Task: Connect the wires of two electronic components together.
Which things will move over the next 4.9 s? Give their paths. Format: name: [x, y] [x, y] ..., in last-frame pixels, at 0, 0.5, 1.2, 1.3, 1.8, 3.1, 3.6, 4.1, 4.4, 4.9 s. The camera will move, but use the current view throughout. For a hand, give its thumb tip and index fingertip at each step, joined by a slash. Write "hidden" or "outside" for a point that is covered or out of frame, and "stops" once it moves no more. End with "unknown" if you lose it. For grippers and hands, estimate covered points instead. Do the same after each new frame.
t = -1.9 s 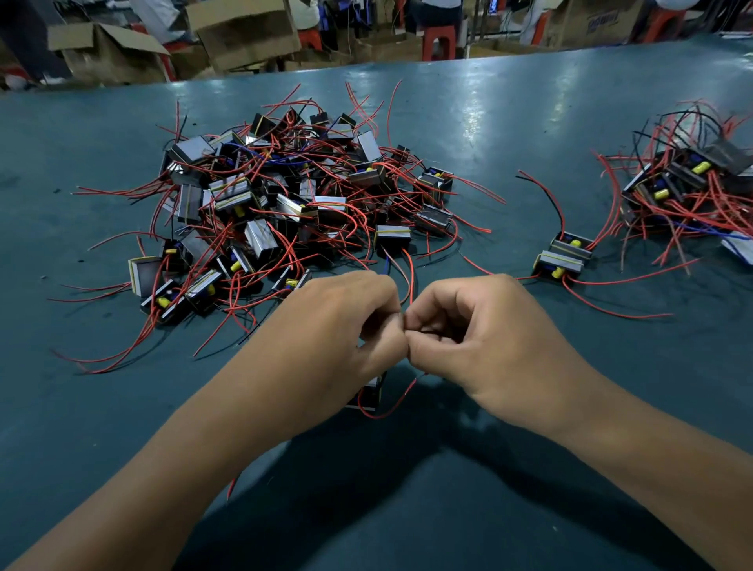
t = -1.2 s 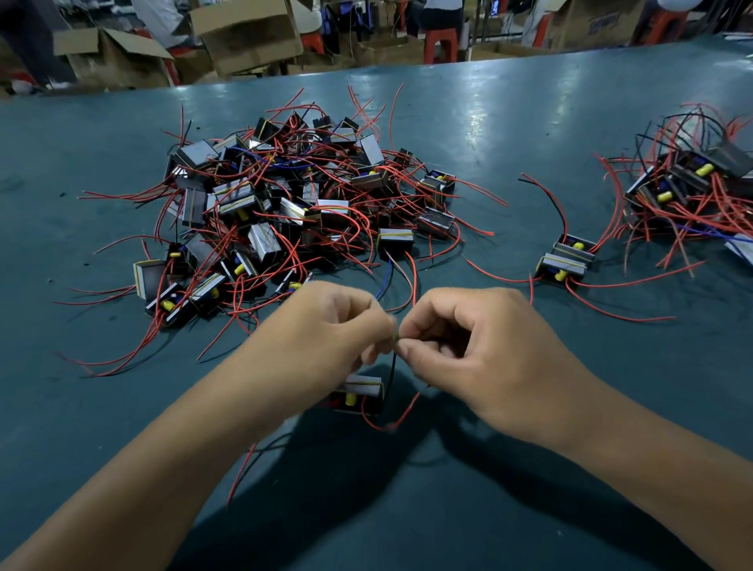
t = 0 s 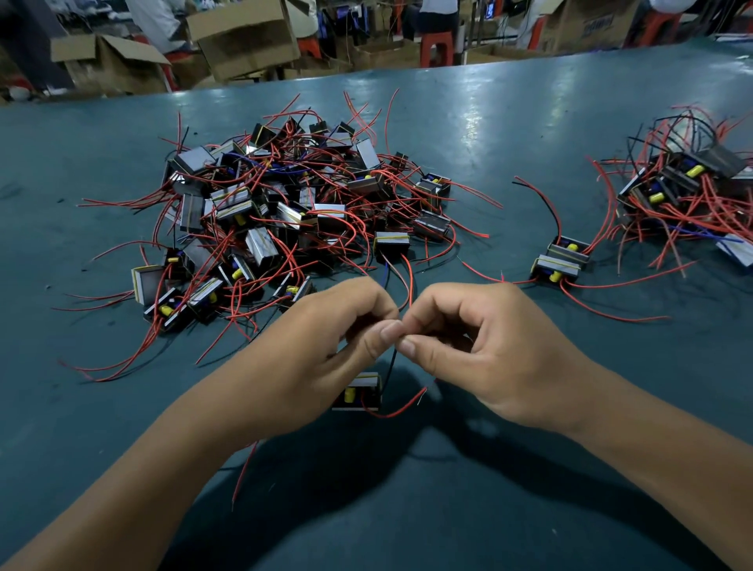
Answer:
black module with yellow part and red wires: [358, 392] [357, 393] [354, 391] [353, 391] [355, 398] [357, 391] [360, 388] [353, 364] [355, 360] [360, 352]
black module with yellow part and red wires: hidden hidden [429, 377] [428, 378] [430, 382] hidden [444, 353] [447, 348] [438, 341] [444, 345]
left hand: [404, 321]/[389, 342] [400, 313]/[389, 352] [394, 344]/[399, 324] unknown
right hand: [400, 346]/[401, 347] [390, 344]/[398, 349] [397, 347]/[401, 351] [397, 349]/[401, 352] [396, 352]/[402, 356] [404, 327]/[413, 335] [407, 315]/[411, 323] [417, 301]/[419, 306] [416, 293]/[421, 286] [415, 305]/[419, 310]

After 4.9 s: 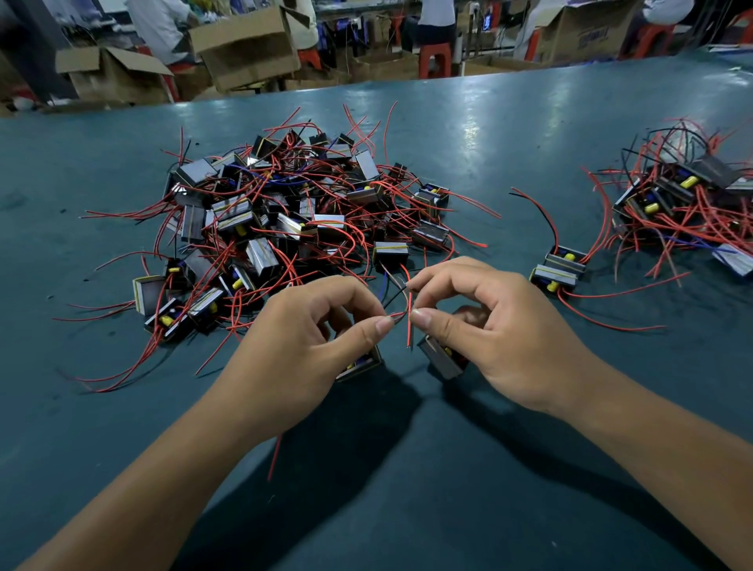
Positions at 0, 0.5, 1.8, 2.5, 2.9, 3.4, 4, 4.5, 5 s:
black module with yellow part and red wires: [359, 364] [361, 366] [367, 377] [372, 370] [378, 373] [372, 372] [366, 369] [369, 369] [378, 364]
black module with yellow part and red wires: [442, 356] [443, 362] [439, 368] [431, 373] [432, 374] [429, 370] [438, 366] [436, 365] [447, 357]
left hand: [392, 321]/[382, 330] [400, 327]/[386, 334] [405, 329]/[394, 346] [404, 312]/[402, 321] [407, 318]/[407, 326] [408, 323]/[406, 334] [389, 308]/[391, 310] [393, 323]/[384, 334] [389, 369]/[371, 336]
right hand: [414, 316]/[418, 322] [411, 321]/[422, 325] [417, 322]/[424, 328] [412, 321]/[408, 342] [419, 330]/[424, 345] [415, 328]/[418, 334] [429, 299]/[425, 298] [423, 308]/[429, 321] [453, 308]/[464, 324]

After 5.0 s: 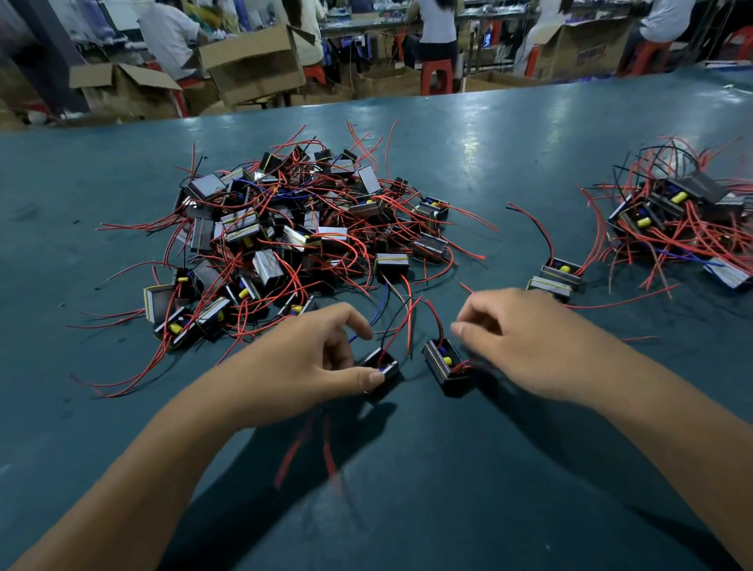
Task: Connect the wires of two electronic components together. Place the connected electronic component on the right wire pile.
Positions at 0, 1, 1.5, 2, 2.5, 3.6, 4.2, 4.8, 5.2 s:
black module with yellow part and red wires: [379, 371] [427, 361] [669, 165] hidden hidden hidden hidden hidden hidden
black module with yellow part and red wires: [446, 365] [445, 348] hidden hidden hidden hidden hidden hidden hidden
black module with blue wire: [392, 266] [392, 266] [392, 266] [392, 266] [388, 261] [403, 363] [379, 360] [373, 370] [365, 380]
left hand: [390, 376]/[372, 345] [365, 341]/[378, 328] [381, 343]/[403, 334] [387, 350]/[407, 345] [375, 334]/[386, 335] [409, 327]/[401, 328] [376, 325]/[363, 334] [286, 247]/[278, 227] [398, 395]/[400, 373]
right hand: [451, 318]/[462, 334] [410, 379]/[454, 349] [666, 165]/[720, 178] [619, 146]/[641, 135] [390, 266]/[398, 253] [403, 352]/[391, 354] [409, 371]/[399, 367] [422, 373]/[405, 364] [427, 378]/[414, 367]

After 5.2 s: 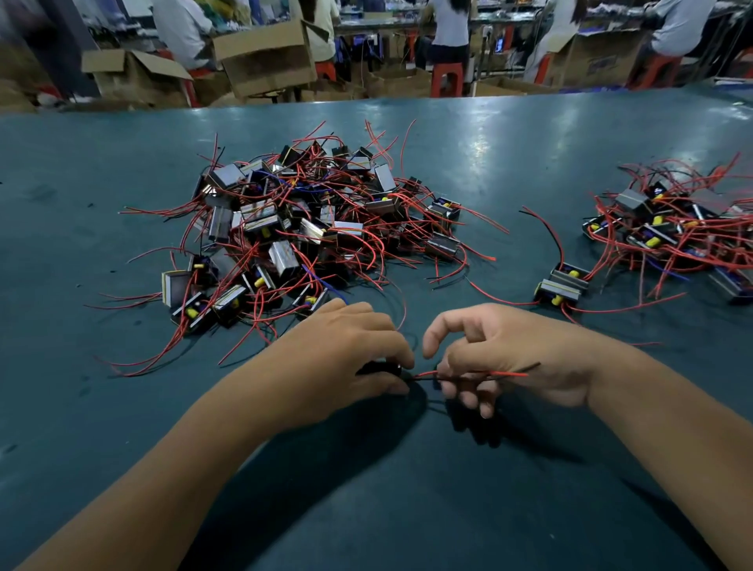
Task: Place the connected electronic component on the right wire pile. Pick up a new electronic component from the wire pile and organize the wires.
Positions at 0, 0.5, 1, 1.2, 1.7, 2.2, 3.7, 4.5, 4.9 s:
black module with blue wire: [382, 369] [371, 371] [370, 367] [370, 366] [369, 364] [395, 325] hidden [571, 253] [571, 253]
dark module with red and black wires: [442, 246] [442, 246] [442, 246] [442, 246] [442, 246] [442, 246] [446, 237] [385, 334] [385, 342]
left hand: [411, 385]/[413, 365] [407, 394]/[400, 380] [403, 392]/[396, 377] [403, 391]/[396, 376] [403, 389]/[396, 375] [412, 336]/[393, 316] [396, 339]/[383, 343] [375, 304]/[373, 316] [377, 316]/[372, 323]
right hand: [439, 371]/[426, 360] [452, 353]/[440, 352] [471, 283]/[451, 292] [472, 275]/[453, 293] [483, 284]/[453, 293] [406, 322]/[411, 334] [443, 241]/[470, 242] [422, 361]/[408, 327] [425, 364]/[408, 335]

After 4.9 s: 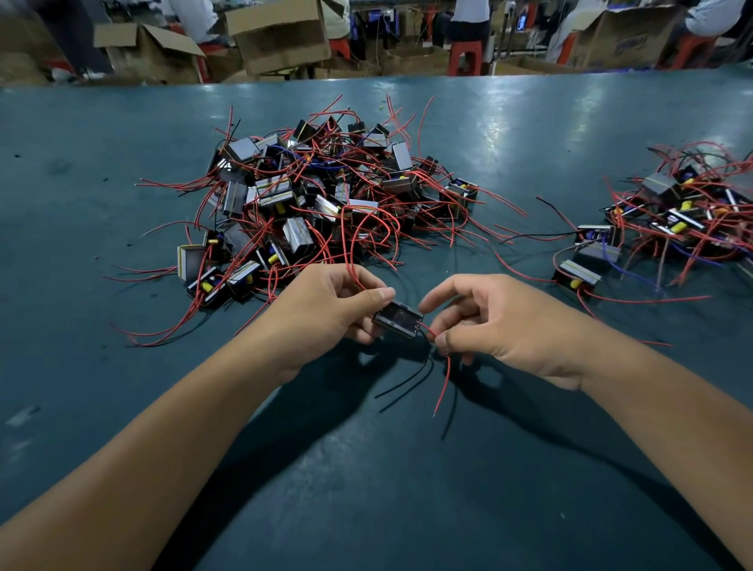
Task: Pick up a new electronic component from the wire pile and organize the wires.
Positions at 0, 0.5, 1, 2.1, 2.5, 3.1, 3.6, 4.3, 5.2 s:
dark module with red and black wires: [399, 319] [401, 332] [403, 333] [353, 378] stops
black module with yellow and blue parts: hidden hidden hidden [334, 281] [356, 287] [426, 298] [463, 322] [454, 323] [465, 318]
left hand: [391, 294]/[385, 301] [388, 308]/[370, 289] [386, 288]/[383, 260] [344, 282]/[314, 283] [367, 292]/[344, 280] [403, 319]/[399, 263] [409, 334]/[407, 329] [396, 305]/[381, 282] [419, 297]/[407, 292]
right hand: [438, 344]/[421, 314] [448, 339]/[428, 318] [443, 342]/[425, 325] [436, 318]/[429, 315] [440, 294]/[431, 288] [422, 317]/[426, 289] [452, 290]/[446, 282] [444, 318]/[452, 316] [420, 306]/[424, 306]

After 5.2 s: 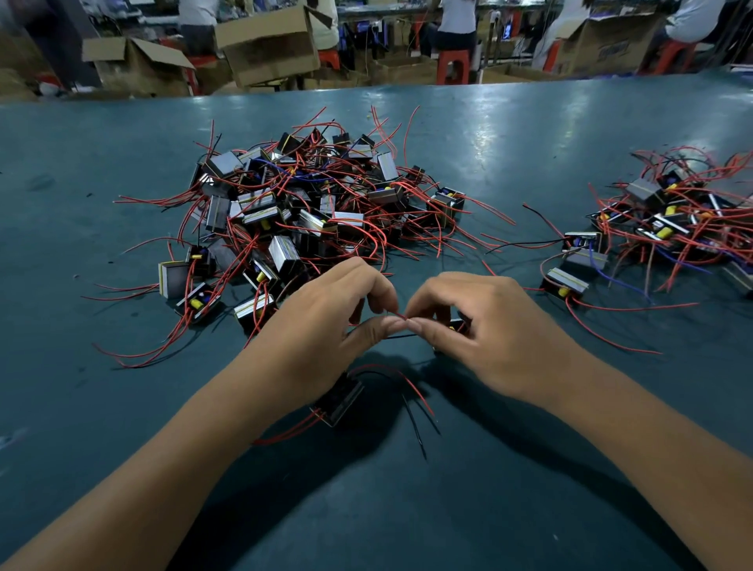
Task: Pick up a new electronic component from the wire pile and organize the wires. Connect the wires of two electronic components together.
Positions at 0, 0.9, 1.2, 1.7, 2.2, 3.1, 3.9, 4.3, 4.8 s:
left hand: [405, 312]/[392, 308] [384, 308]/[382, 306] [387, 307]/[382, 315] [385, 296]/[379, 298] [388, 302]/[382, 299] [387, 299]/[378, 305] [380, 305]/[373, 306] [375, 369]/[368, 360] [383, 325]/[376, 328]
right hand: [406, 321]/[411, 321] [409, 317]/[416, 322] [410, 316]/[417, 321] [411, 315]/[416, 320] [409, 320]/[414, 325] [411, 322]/[426, 328] [410, 324]/[422, 330] [417, 317]/[428, 327] [411, 321]/[408, 317]

